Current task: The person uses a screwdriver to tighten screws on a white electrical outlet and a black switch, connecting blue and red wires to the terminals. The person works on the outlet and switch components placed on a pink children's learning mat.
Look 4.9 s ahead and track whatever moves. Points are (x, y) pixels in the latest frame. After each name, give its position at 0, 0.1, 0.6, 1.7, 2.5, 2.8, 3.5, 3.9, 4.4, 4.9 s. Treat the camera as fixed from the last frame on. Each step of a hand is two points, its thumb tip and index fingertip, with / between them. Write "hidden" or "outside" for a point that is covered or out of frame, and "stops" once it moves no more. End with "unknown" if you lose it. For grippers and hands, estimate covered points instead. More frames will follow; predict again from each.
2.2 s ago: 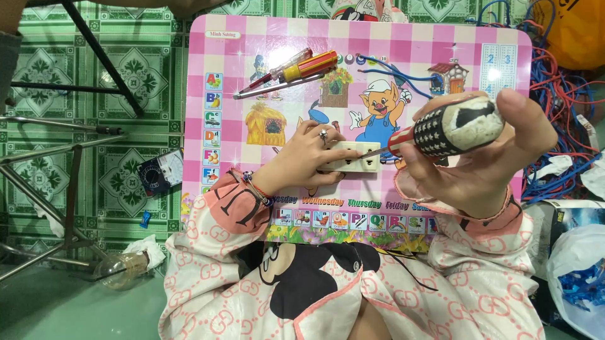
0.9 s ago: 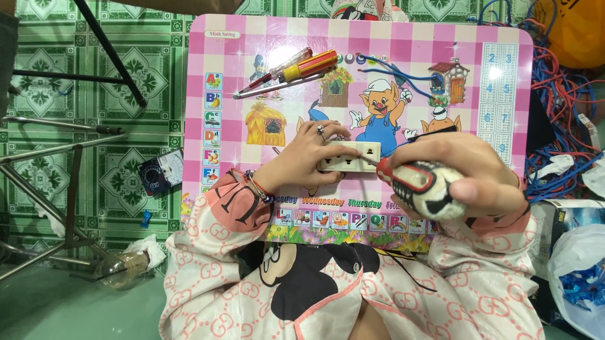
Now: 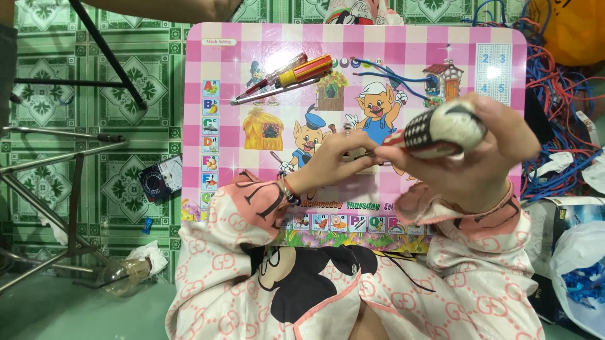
stars-and-stripes handled screwdriver: (430, 132) (429, 119) (421, 129) (424, 134) (424, 132) (428, 128) (423, 126) (421, 127) (415, 137) (423, 137)
right hand: (384, 147)/(480, 113) (396, 146)/(486, 94) (397, 162)/(463, 91) (393, 165)/(476, 103) (413, 159)/(485, 98) (413, 157)/(472, 90) (423, 163)/(469, 93) (408, 165)/(469, 94) (427, 165)/(459, 104) (429, 167)/(476, 113)

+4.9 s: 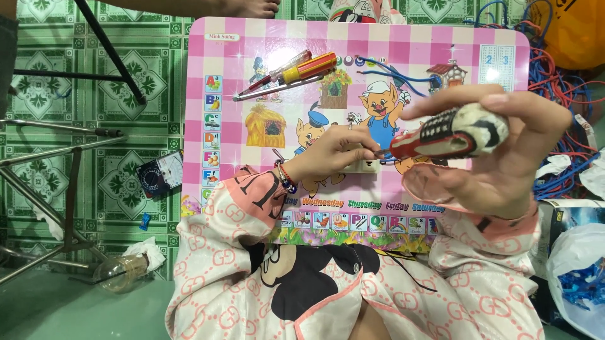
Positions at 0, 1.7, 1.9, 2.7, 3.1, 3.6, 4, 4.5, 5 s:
stars-and-stripes handled screwdriver: (440, 136) hidden (502, 111) (364, 105) stops
white electrical outlet: (358, 164) (264, 132) (259, 136) stops
black switch: hidden (352, 153) (352, 153) (358, 152) (342, 160) (342, 159) (342, 160) (342, 160) (333, 158)
short blue wires: (402, 77) (402, 77) (402, 77) (405, 78) (408, 78) (413, 82) (416, 72) (429, 66) (401, 145)
left hand: (373, 155)/(380, 153) (294, 163)/(324, 155) (291, 163)/(324, 152) (358, 179)/(362, 138) (343, 170)/(348, 147) (342, 170)/(347, 148) (335, 173)/(349, 147) (340, 170)/(348, 147) (325, 168)/(338, 142)

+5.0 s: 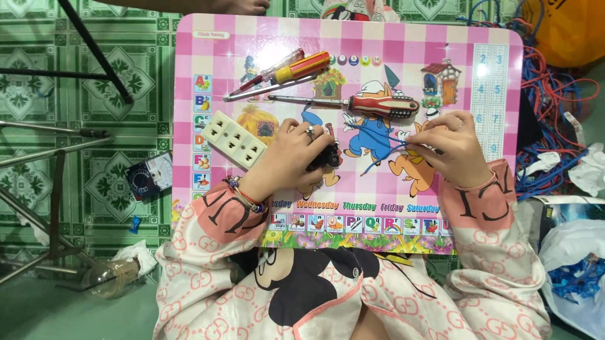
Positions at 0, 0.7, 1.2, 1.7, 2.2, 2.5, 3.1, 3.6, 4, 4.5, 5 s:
short blue wires: (395, 145) (399, 143) (400, 144) (399, 145) (402, 143) (402, 146) (393, 151) (393, 151) (393, 152) (382, 152) (378, 151)
left hand: (318, 168)/(332, 142) (327, 166)/(333, 144) (329, 168)/(333, 150) (333, 166)/(337, 150) (341, 167)/(339, 144) (351, 169)/(344, 143) (344, 153)/(341, 152) (346, 157)/(340, 153) (344, 157)/(338, 152) (352, 155)/(349, 154) (356, 155)/(352, 157)
right hand: (410, 141)/(410, 139) (418, 133)/(412, 134) (419, 132)/(413, 136) (416, 137)/(411, 137) (423, 137)/(419, 133) (425, 142)/(421, 138) (419, 144)/(415, 145) (418, 145)/(414, 145) (418, 146)/(414, 145) (393, 145)/(393, 128) (357, 160)/(353, 149)

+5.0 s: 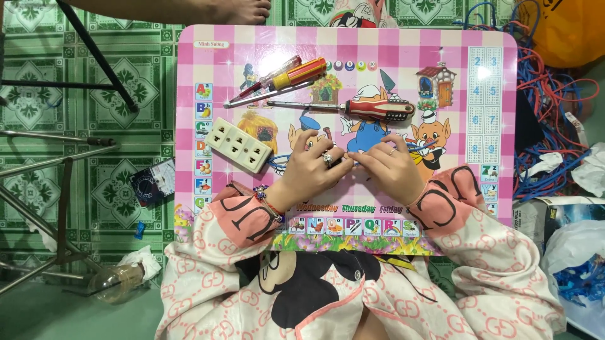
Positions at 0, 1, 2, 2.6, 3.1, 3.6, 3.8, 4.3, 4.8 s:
short blue wires: (373, 155) (369, 159) (370, 159) (365, 158) (363, 160) (413, 156) (413, 155) (414, 156) (357, 159)
left hand: (352, 159)/(349, 161) (353, 164)/(350, 164) (353, 166)/(352, 166) (355, 166)/(350, 164) (355, 167)/(351, 166) (355, 172)/(352, 173) (354, 169)/(349, 172) (353, 173)/(349, 174) (342, 177)/(348, 142)
right hand: (354, 164)/(350, 153) (358, 167)/(355, 160) (362, 170)/(358, 166) (363, 169)/(359, 163) (361, 172)/(359, 165) (362, 177)/(358, 170) (363, 175)/(359, 169) (361, 176)/(359, 169) (368, 162)/(366, 157)

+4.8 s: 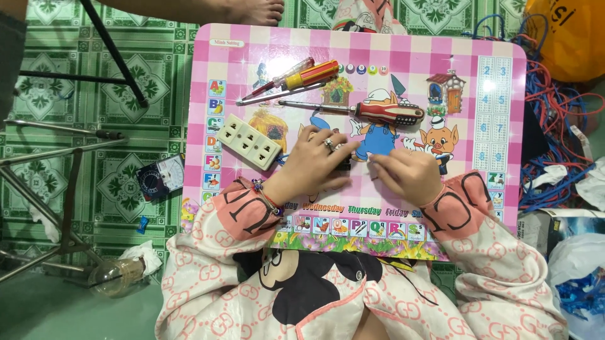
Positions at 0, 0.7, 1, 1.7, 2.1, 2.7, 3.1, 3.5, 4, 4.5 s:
black switch: (342, 163) (349, 170) (351, 172) (351, 178) (349, 181) (348, 167) (348, 170) (346, 164) stops
short blue wires: (365, 161) (370, 160) (369, 161) (367, 164) (366, 164) (390, 163) (392, 156) (387, 157) stops
left hand: (349, 178)/(357, 144) (361, 174)/(362, 157) (362, 176)/(363, 161) (361, 178)/(359, 167) (362, 180)/(357, 171) (362, 173)/(355, 157) (364, 181)/(362, 159) (362, 172)/(362, 167) stops
right hand: (376, 164)/(374, 160) (376, 160)/(373, 158) (374, 159)/(371, 158) (368, 164)/(366, 157) (368, 165)/(370, 162) (384, 176)/(391, 161) (391, 169)/(395, 166) (385, 170)/(386, 168) (382, 171)/(383, 169) (380, 173)/(378, 171)

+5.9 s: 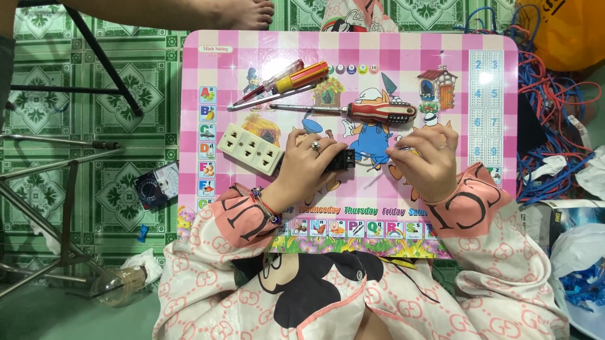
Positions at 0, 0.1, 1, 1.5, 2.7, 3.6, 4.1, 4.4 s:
short blue wires: (380, 161) (378, 161) (375, 160) (369, 160) (365, 161) (368, 160) stops
left hand: (336, 168)/(343, 146) (339, 165)/(343, 145) (339, 169)/(344, 144) (340, 168)/(346, 146) (350, 168)/(357, 153) (347, 171)/(350, 145) stops
right hand: (390, 144)/(390, 153) (389, 145)/(387, 151) (387, 148)/(381, 153) (379, 155)/(377, 157) (369, 163)/(370, 163) (377, 164)/(381, 163) (377, 159)/(380, 156) (383, 151)/(385, 152)

